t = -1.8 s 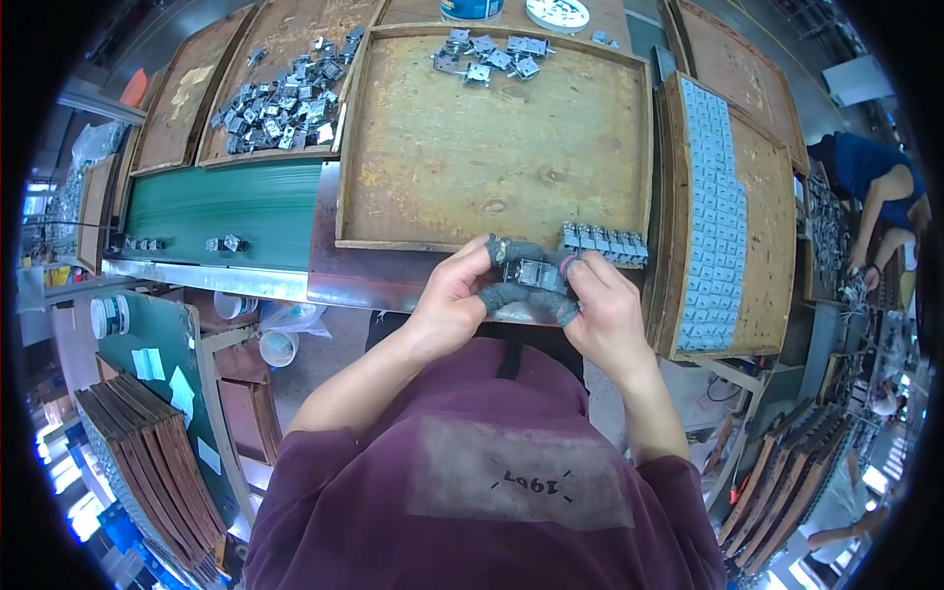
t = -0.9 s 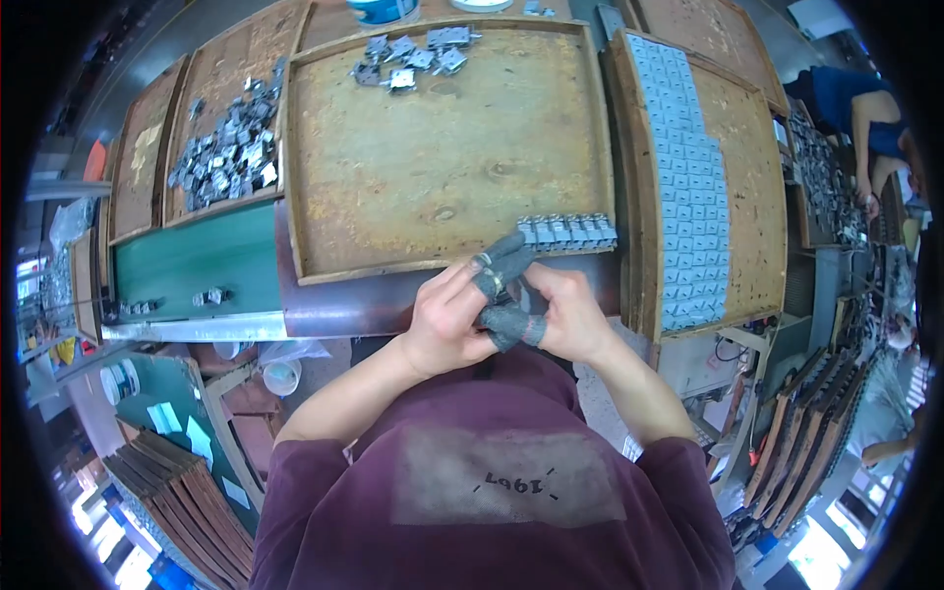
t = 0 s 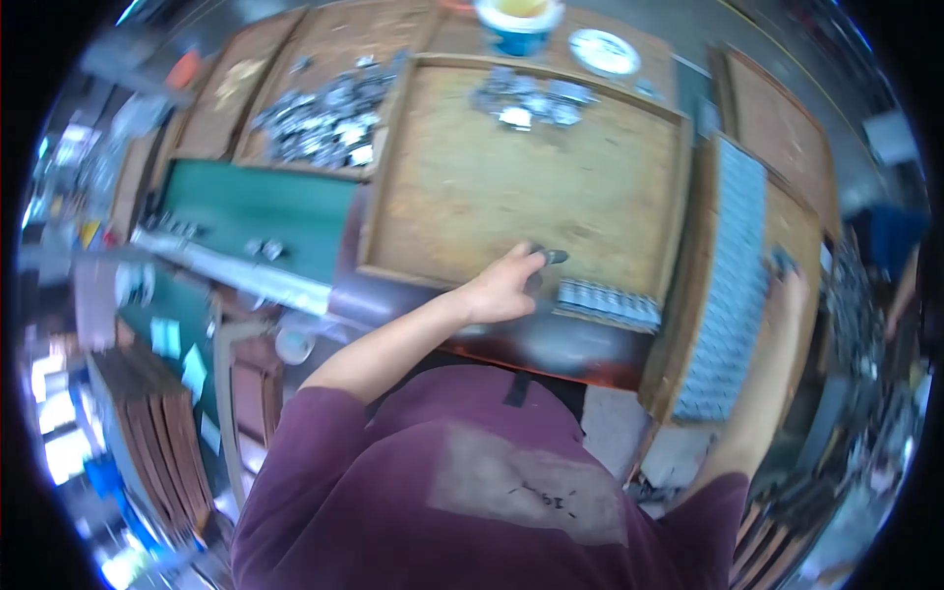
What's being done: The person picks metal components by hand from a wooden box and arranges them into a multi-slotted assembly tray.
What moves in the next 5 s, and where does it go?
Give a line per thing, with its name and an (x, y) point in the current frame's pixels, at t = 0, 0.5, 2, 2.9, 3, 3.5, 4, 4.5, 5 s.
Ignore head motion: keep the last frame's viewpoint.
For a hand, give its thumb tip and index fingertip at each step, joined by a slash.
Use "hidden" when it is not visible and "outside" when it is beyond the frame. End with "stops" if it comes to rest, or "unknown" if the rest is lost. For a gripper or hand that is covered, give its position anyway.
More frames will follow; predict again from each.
metal latch housing: (534, 280) (570, 292) stops
metal latch housing: (273, 249) (274, 244) (574, 346) (547, 287) (553, 288) stops
metal latch housing: (254, 246) (254, 246) (254, 246) (254, 246) (254, 246) (273, 252) (396, 301) (493, 367) (530, 340)
square metal cover plate: (776, 261) (709, 278) (579, 351) hidden hidden hidden hidden hidden hidden
square metal cover plate: hidden hidden hidden (762, 265) (769, 281) (775, 286) (545, 303) (535, 353) (548, 331)
left hand: (520, 297)/(541, 266) (282, 247)/(278, 241) (566, 372)/(593, 315) (527, 295)/(552, 268) (534, 298)/(559, 266) (280, 244)/(269, 238) (414, 298)/(416, 257) (498, 359)/(518, 325) (524, 352)/(538, 292)
right hand: (779, 255)/(778, 253) (715, 278)/(720, 255) (545, 364)/(570, 342) (760, 260)/(756, 265) (766, 266)/(761, 270) (791, 290)/(790, 275) (560, 319)/(575, 284) (531, 364)/(551, 343) (552, 341)/(563, 322)

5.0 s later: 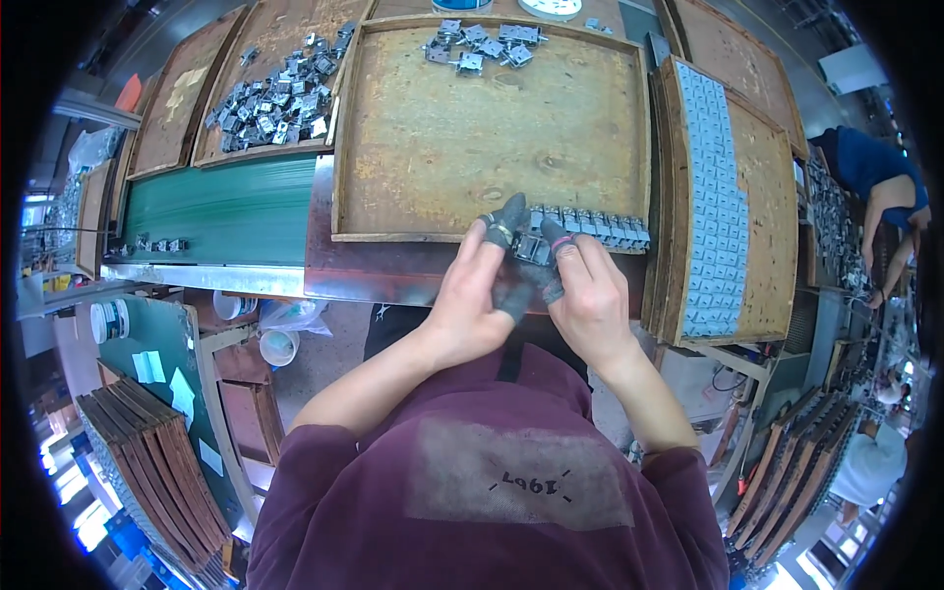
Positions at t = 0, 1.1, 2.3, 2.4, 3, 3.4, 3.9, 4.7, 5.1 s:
metal latch housing: (531, 249) (498, 216) (522, 223) stops
metal latch housing: hidden hidden (468, 100) (465, 111) (506, 224) (534, 247) (540, 236) (476, 219) (501, 233)
square metal cover plate: hidden (748, 208) (687, 218) (666, 216) (566, 240) (561, 251) (554, 244) hidden hidden
left hand: (521, 281)/(525, 213) (475, 237)/(491, 207) (458, 121)/(460, 98) (462, 123)/(460, 104) (511, 244)/(512, 196) (513, 262)/(540, 224) (539, 265)/(548, 192) (461, 228)/(483, 203) (459, 151)/(473, 120)
right hand: (548, 266)/(556, 241) (747, 201)/(745, 204) (692, 210)/(696, 194) (675, 208)/(679, 192) (559, 251)/(581, 216) (570, 266)/(581, 237) (546, 261)/(569, 225) (749, 211)/(746, 215) (741, 207)/(736, 211)

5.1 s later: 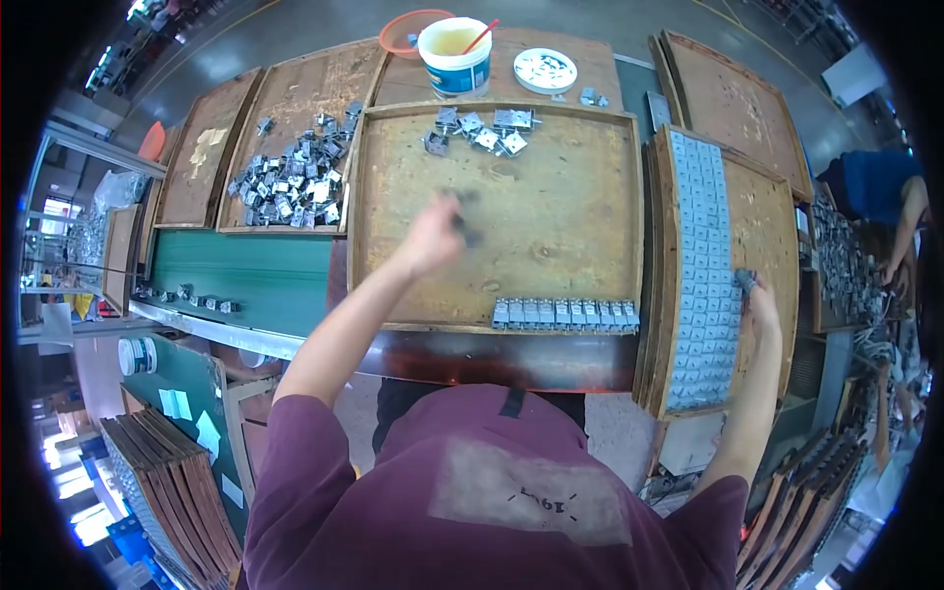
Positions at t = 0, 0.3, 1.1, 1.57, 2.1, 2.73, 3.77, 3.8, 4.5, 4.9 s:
metal latch housing: (437, 145) (436, 147) (484, 301) (490, 336) (519, 355) (535, 328) (545, 323) (547, 321) (555, 359) (535, 370)
square metal cover plate: (740, 279) (743, 280) (593, 313) (558, 341) (541, 359) (552, 330) (557, 328) (559, 326) (564, 367) (553, 384)
left hand: (459, 237)/(472, 205) (437, 159)/(427, 139) (478, 318)/(489, 261) (490, 352)/(493, 308) (501, 366)/(519, 330) (523, 344)/(537, 301) (530, 346)/(546, 298) (532, 347)/(544, 295) (555, 384)/(571, 332) (554, 402)/(559, 353)
right hand: (740, 268)/(735, 271) (742, 274)/(742, 276) (596, 312)/(604, 289) (553, 344)/(561, 315) (540, 364)/(558, 346) (558, 341)/(568, 321) (576, 343)/(577, 320) (576, 342)/(576, 319) (540, 383)/(552, 341) (535, 400)/(551, 377)

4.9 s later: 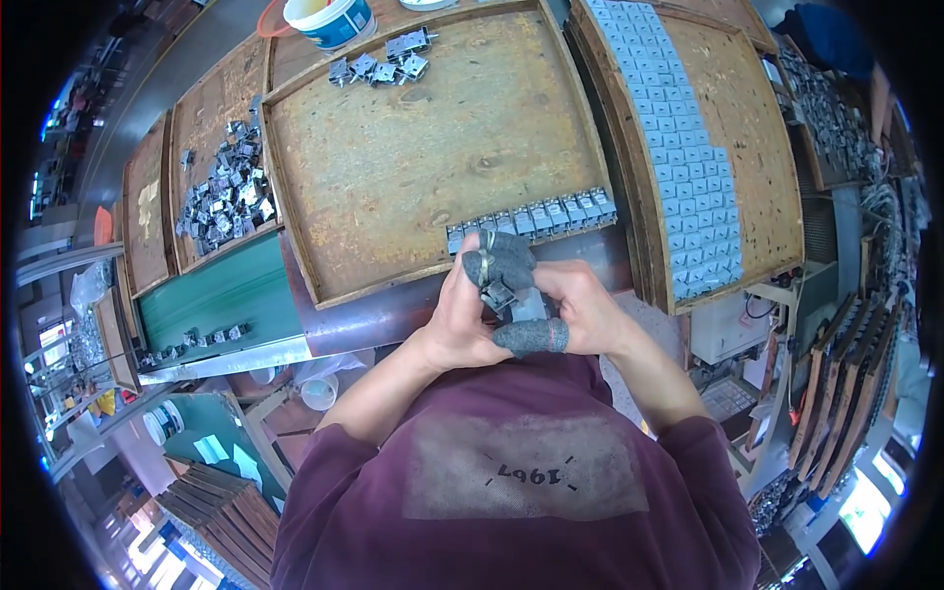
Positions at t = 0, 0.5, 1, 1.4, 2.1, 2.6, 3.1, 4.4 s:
metal latch housing: (500, 296) (457, 251) (431, 248) (447, 242) stops
metal latch housing: hidden hidden hidden (388, 76) (390, 115) (370, 167) (435, 268) (509, 281)
square metal cover plate: hidden hidden (726, 152) (754, 160) (652, 184) (581, 218) (469, 272) (525, 283)
left hand: (535, 326)/(520, 269) (466, 263)/(453, 216) (417, 267)/(436, 236) (394, 162)/(388, 127) (380, 141)/(387, 126) (398, 177)/(384, 170) (436, 291)/(432, 247) (521, 311)/(505, 249)
right hand: (513, 329)/(527, 298) (579, 232)/(591, 216) (721, 144)/(716, 140) (755, 145)/(751, 143) (652, 173)/(653, 154) (578, 208)/(581, 183) (479, 287)/(485, 252) (495, 305)/(510, 269)

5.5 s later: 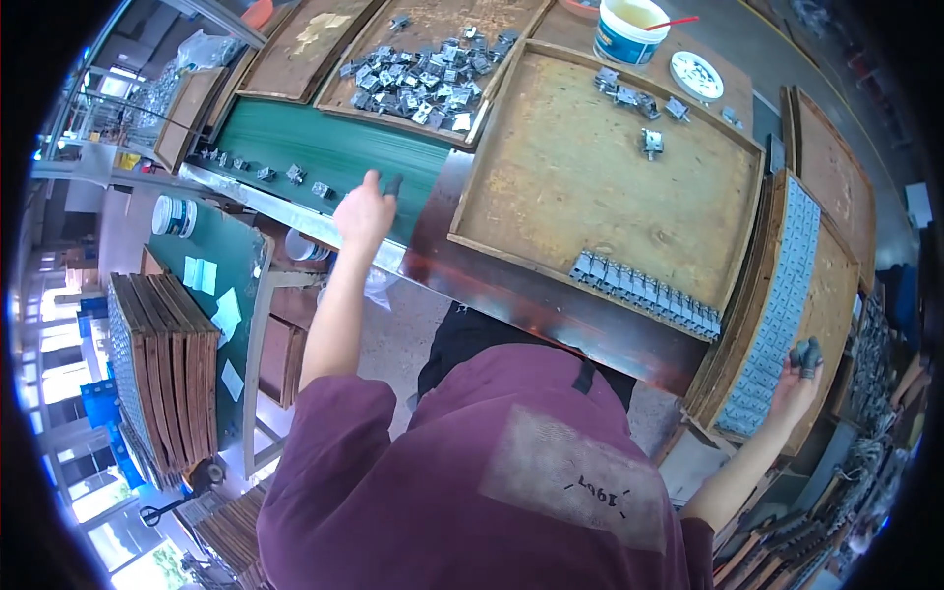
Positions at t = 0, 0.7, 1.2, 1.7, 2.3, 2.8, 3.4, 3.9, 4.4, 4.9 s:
metal latch housing: hidden (587, 283) (635, 310) (654, 359) (560, 251) hidden hidden (568, 258) stops
metal latch housing: (322, 190) (322, 190) (322, 190) (322, 190) (322, 190) (322, 190) (561, 273) (636, 328) (638, 351) (529, 227)
square metal cover plate: (801, 355) (629, 316) (636, 315) hidden hidden hidden hidden hidden hidden hidden
square metal cover plate: hidden hidden hidden hidden (785, 367) (809, 370) (634, 315) (638, 329) (637, 353) hidden
left hand: (393, 183)/(379, 181) (571, 299)/(585, 256) (605, 335)/(633, 274) (628, 372)/(664, 331) (531, 253)/(558, 236) (394, 191)/(386, 176) (544, 277)/(551, 236) (596, 342)/(637, 310) (620, 363)/(651, 319) (516, 239)/(536, 203)
right hand: (810, 357)/(813, 343) (622, 322)/(644, 307) (634, 322)/(650, 312) (618, 372)/(633, 350) (786, 361)/(786, 357) (818, 370)/(820, 358) (625, 327)/(638, 296) (632, 341)/(652, 323) (608, 363)/(628, 341) (790, 363)/(795, 364)

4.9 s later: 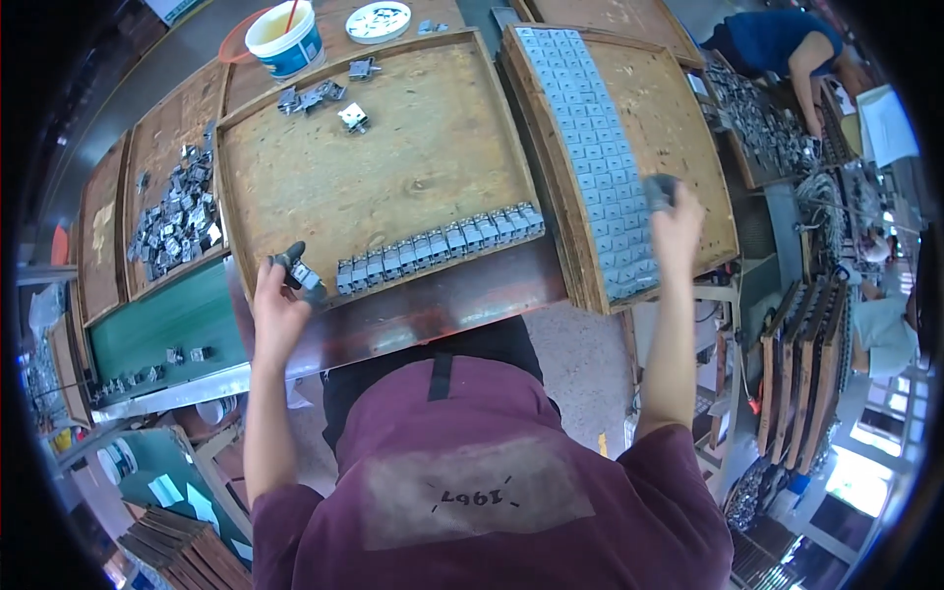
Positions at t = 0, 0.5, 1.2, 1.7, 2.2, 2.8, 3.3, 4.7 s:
metal latch housing: (304, 276) (351, 274) (342, 278) (332, 281) stops
metal latch housing: (199, 354) (199, 354) (233, 317) (382, 320) (411, 294) (429, 312) (304, 276) (300, 293)
square metal cover plate: (652, 192) (668, 184) (490, 232) (420, 310) (431, 290) hidden hidden hidden
square metal cover plate: hidden hidden hidden hidden hidden hidden (678, 218) (596, 197)
left hand: (307, 292)/(301, 250) (327, 296)/(334, 268) (243, 319)/(236, 297) (385, 336)/(383, 296) (421, 326)/(417, 277) (438, 340)/(424, 280) (299, 292)/(304, 262) (271, 292)/(271, 246)
right hand: (653, 186)/(662, 182) (667, 178)/(668, 181) (486, 223)/(490, 194) (424, 326)/(426, 293) (445, 300)/(438, 277) (424, 334)/(429, 294) (677, 213)/(679, 207) (616, 189)/(604, 172)

